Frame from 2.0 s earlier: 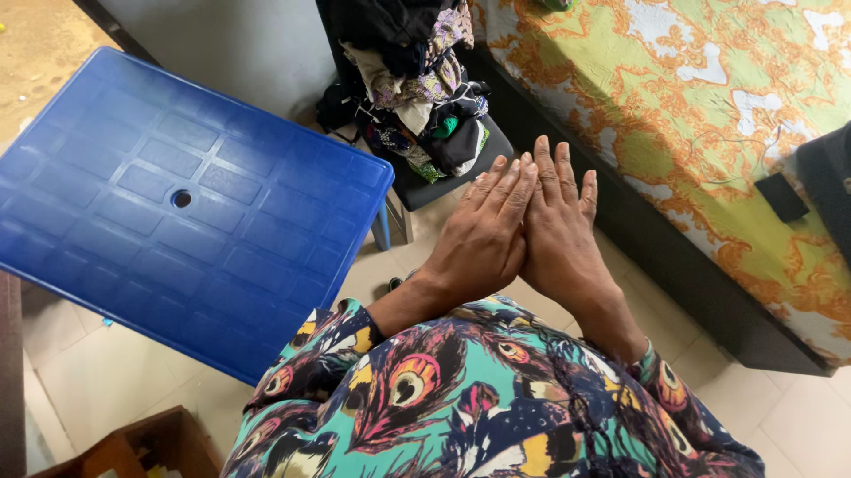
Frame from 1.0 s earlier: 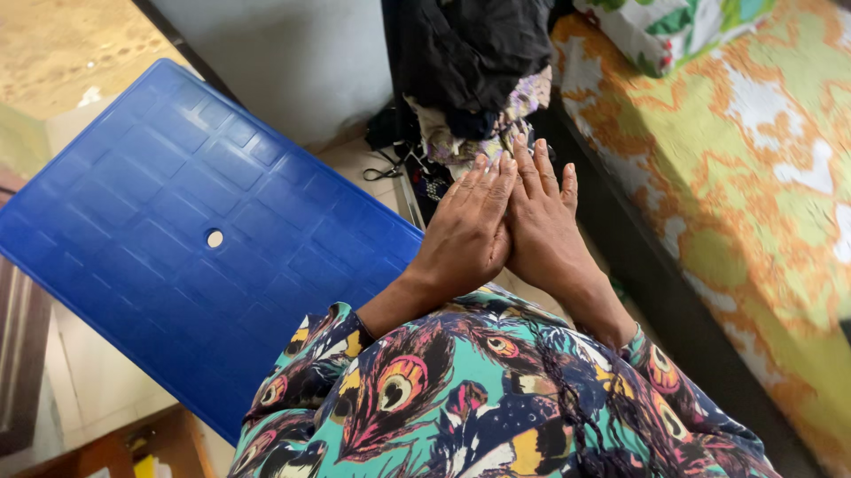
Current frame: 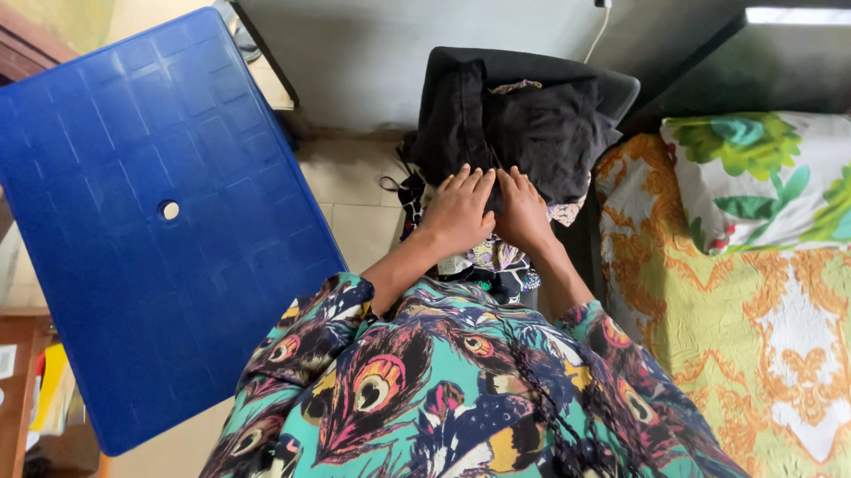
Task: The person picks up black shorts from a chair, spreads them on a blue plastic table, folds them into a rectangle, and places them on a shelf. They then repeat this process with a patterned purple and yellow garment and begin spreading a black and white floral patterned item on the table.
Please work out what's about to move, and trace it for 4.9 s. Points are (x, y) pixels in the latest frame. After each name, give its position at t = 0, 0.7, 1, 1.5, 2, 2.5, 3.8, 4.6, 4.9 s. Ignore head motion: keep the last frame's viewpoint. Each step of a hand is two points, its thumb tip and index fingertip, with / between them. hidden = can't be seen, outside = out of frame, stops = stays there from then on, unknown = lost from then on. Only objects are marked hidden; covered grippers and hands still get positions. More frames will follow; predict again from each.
black shorts: (512, 133) (512, 133) (516, 135) (516, 151) (465, 126) (287, 186) (207, 269) (207, 264) (199, 238)
left hand: (490, 214)/(487, 169) (486, 199)/(477, 154) (487, 195)/(472, 150) (513, 169)/(485, 141) (403, 177)/(393, 144) (96, 260)/(67, 227) (25, 341)/(68, 301) outside outside
right hand: (494, 212)/(501, 167) (500, 167)/(528, 123) (516, 150)/(526, 138) (575, 147)/(574, 139) (552, 158)/(539, 128) (332, 195)/(319, 189) (75, 378)/(39, 339) (34, 228)/(38, 230) outside

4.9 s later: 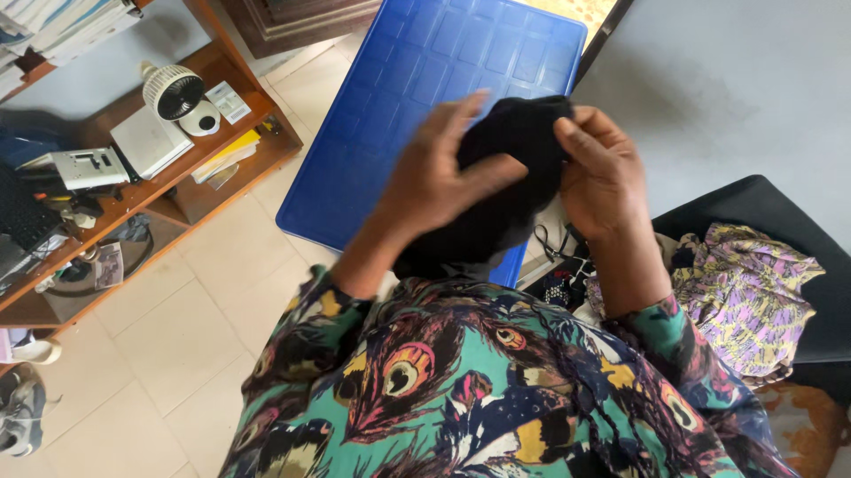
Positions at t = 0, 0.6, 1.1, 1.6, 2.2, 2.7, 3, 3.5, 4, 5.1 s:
black shorts: (499, 179) (452, 212) (405, 168) (425, 131) (432, 156) (439, 60) (448, 117) (442, 160) (446, 160) (452, 174)
left hand: (505, 173)/(475, 101) (513, 114)/(523, 90) outside (210, 3)/outside (274, 108)/(268, 86) (217, 11)/outside (334, 174)/(333, 165) (351, 239)/(352, 230) (362, 228)/(361, 229) (449, 175)/(455, 171)
right hand: (568, 121)/(561, 117) (484, 204)/(477, 167) (474, 252)/(496, 234) (652, 106)/(652, 85) (652, 94)/(654, 90) outside (586, 177)/(587, 170) (562, 242)/(564, 236) (576, 223)/(578, 220) (471, 166)/(473, 150)

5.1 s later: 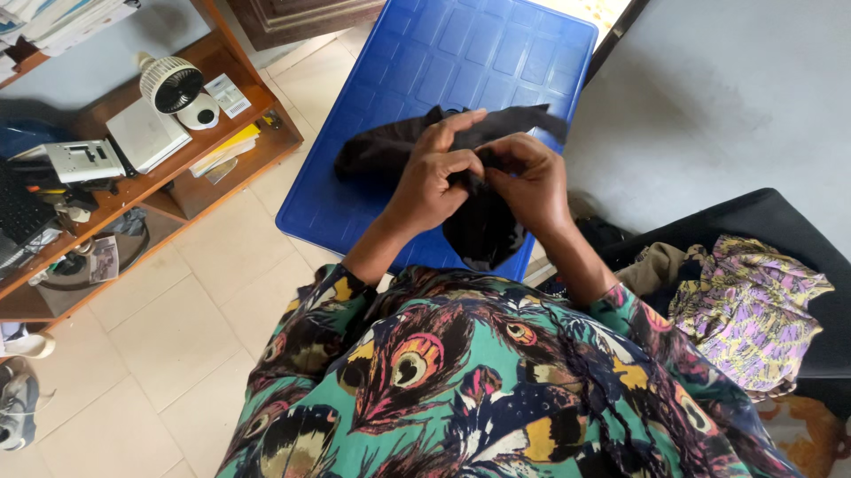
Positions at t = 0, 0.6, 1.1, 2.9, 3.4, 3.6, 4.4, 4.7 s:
black shorts: (465, 179) (449, 205) (437, 176) (496, 11) (435, 172) (436, 175) (439, 180) (451, 180)
left hand: (463, 180)/(470, 177) (465, 159)/(472, 149) (425, 113)/(429, 108) unknown
right hand: (484, 171)/(486, 155) (477, 227)/(490, 180) (491, 238)/(494, 216) (633, 66)/(650, 40) (471, 289)/(464, 283) (470, 298)/(463, 290) (509, 239)/(510, 225) (526, 171)/(532, 159)

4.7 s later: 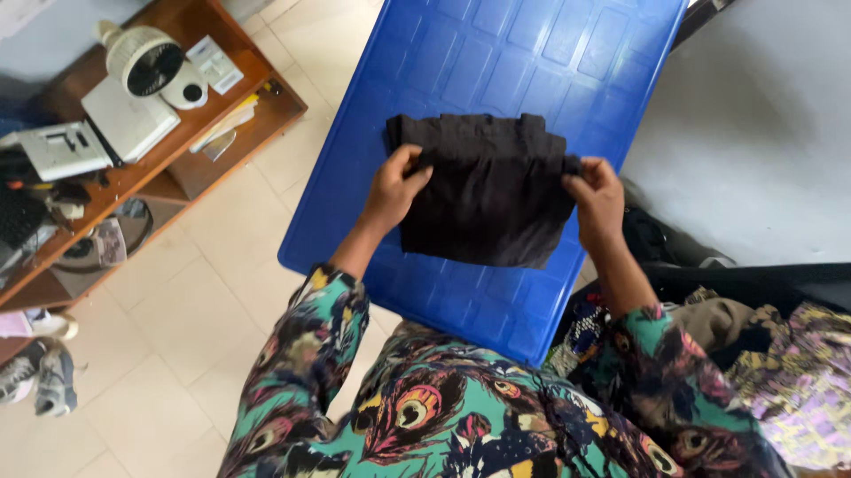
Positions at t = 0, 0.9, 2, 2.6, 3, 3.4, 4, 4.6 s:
black shorts: (481, 193) (481, 177) (481, 193) (496, 158) (492, 206) (475, 221) (478, 228) (478, 230)
left hand: (431, 170)/(427, 159) (469, 171)/(468, 135) (445, 178)/(389, 155) (438, 124)/(441, 122) (431, 192)/(432, 194) (420, 209)/(405, 212) (473, 223)/(469, 185) (464, 216)/(457, 182)
right hand: (566, 181)/(573, 167) (500, 168)/(514, 135) (532, 186)/(572, 191) (557, 166)/(543, 163) (545, 239)/(541, 222) (523, 242)/(530, 236) (474, 238)/(500, 200) (481, 244)/(515, 202)

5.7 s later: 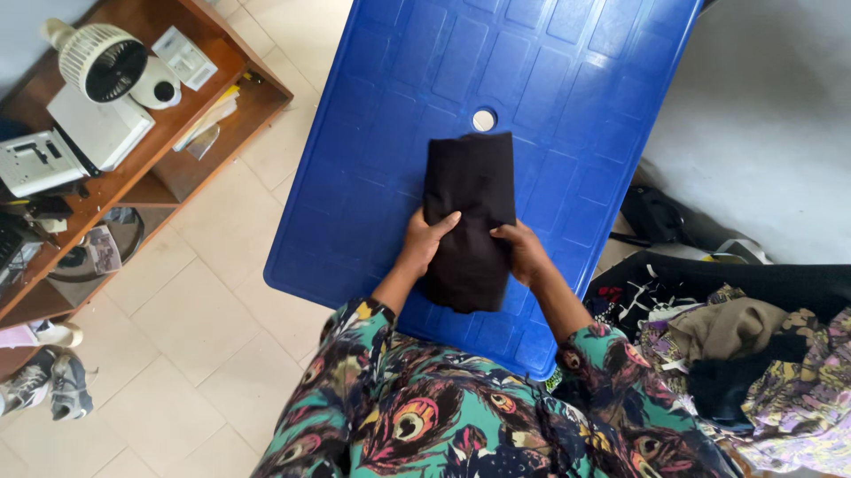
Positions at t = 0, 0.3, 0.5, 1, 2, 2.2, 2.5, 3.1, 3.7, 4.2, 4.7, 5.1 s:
black shorts: (469, 219) (473, 226) (476, 230) (476, 229) (473, 246) (472, 245) (447, 246) (359, 334) (96, 440) outside outside outside
left hand: (458, 213)/(452, 200) (455, 213)/(442, 208) (450, 213)/(440, 214) (448, 209)/(438, 208) (441, 216)/(446, 214) (430, 216)/(436, 204) (397, 233)/(401, 199) (355, 363)/(316, 298) (74, 462)/(72, 403) outside outside outside
right hand: (495, 231)/(489, 219) (466, 246)/(487, 211) (440, 245)/(460, 202) (457, 180)/(481, 142) (506, 261)/(511, 239) (501, 261)/(492, 239) (481, 269)/(472, 230) (412, 349)/(395, 293) (166, 441)/(150, 382) (19, 433)/(1, 363) outside outside

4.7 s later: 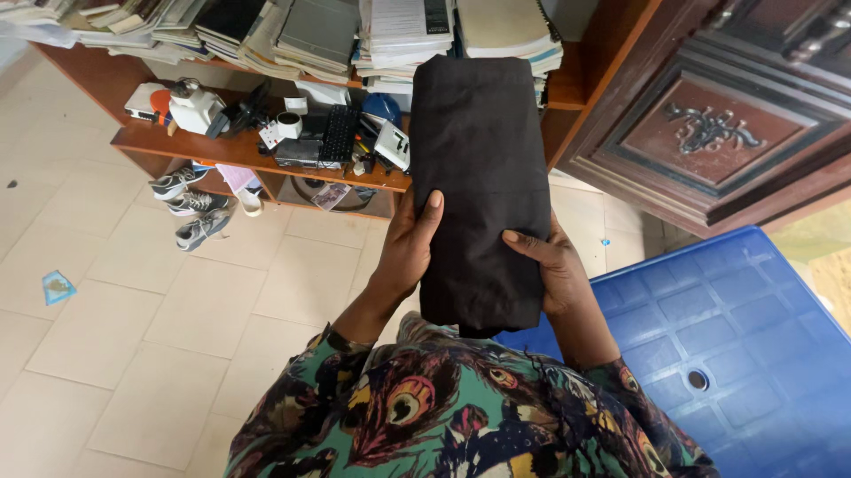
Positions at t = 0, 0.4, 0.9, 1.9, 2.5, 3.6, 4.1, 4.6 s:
black shorts: (480, 194) (456, 118) (460, 13) outside outside outside stops
left hand: (436, 195)/(444, 169) (420, 116)/(428, 94) (441, 35)/(441, 3) outside outside outside (575, 19)/outside (591, 151)/(617, 84)
right hand: (506, 237)/(514, 190) (481, 158)/(491, 122) (481, 62)/(498, 30) outside outside outside (548, 21)/outside (569, 131)/(616, 85)

